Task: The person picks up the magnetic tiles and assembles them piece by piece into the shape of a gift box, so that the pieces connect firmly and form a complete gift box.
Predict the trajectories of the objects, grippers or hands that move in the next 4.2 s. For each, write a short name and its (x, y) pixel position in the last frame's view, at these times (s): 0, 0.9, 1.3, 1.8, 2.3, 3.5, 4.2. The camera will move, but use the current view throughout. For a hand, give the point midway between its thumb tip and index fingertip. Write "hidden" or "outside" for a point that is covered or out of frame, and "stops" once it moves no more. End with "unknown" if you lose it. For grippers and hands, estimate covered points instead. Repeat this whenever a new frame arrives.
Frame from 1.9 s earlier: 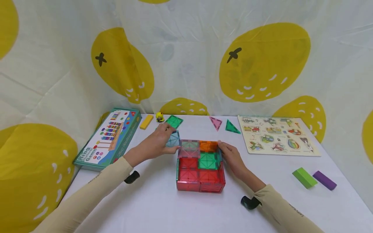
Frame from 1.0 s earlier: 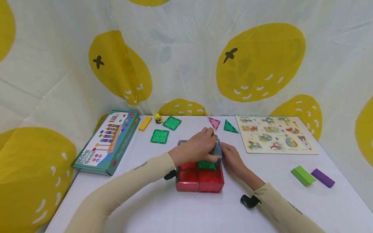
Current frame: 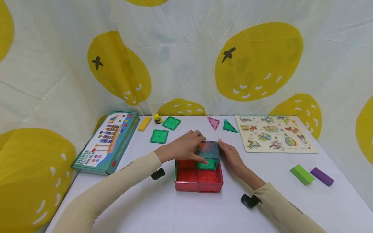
green square magnetic tile: (159, 137) (159, 137) (160, 136) (161, 138) (163, 141) (188, 170) (187, 169)
left hand: (210, 153) (183, 136) (165, 137) (165, 140) (168, 142) (195, 171) (195, 171)

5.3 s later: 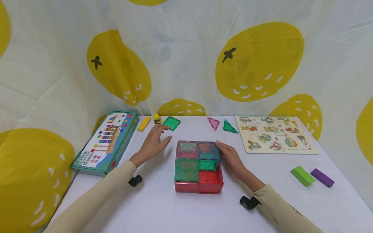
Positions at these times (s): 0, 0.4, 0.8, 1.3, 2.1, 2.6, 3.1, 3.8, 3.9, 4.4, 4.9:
green square magnetic tile: (171, 123) (174, 125) (175, 127) (174, 132) (173, 131) (195, 154) (210, 172) stops
left hand: (175, 133) (177, 123) (179, 127) (180, 132) (181, 133) (203, 156) (220, 174) (223, 175) (223, 175) (195, 145) (203, 165)

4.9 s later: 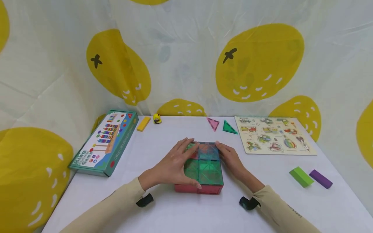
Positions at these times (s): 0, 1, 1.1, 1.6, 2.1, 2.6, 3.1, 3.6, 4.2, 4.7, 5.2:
green triangular magnetic tile: (228, 128) (228, 128) (228, 128) (228, 128) (228, 128) (227, 128) (223, 129) (223, 130) (222, 135) (206, 137) (189, 150)
left hand: (203, 165) (198, 156) (193, 148) (183, 138) stops

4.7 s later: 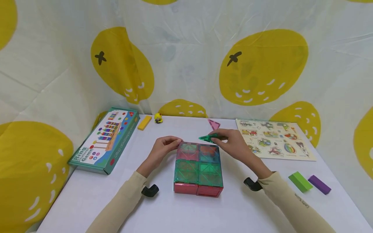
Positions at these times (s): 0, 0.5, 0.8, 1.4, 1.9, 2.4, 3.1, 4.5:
green triangular magnetic tile: (208, 138) (190, 150) (187, 152) (185, 156) (188, 155) stops
pink triangular magnetic tile: (214, 125) (214, 125) (214, 125) (214, 125) (214, 125) (214, 125) (214, 125) (210, 131)
left hand: (184, 141) (184, 141) (184, 141) (184, 142) (187, 156) stops
right hand: (214, 139) (195, 150) (191, 152) (190, 157) (194, 157) (219, 131) (218, 128) (216, 132)

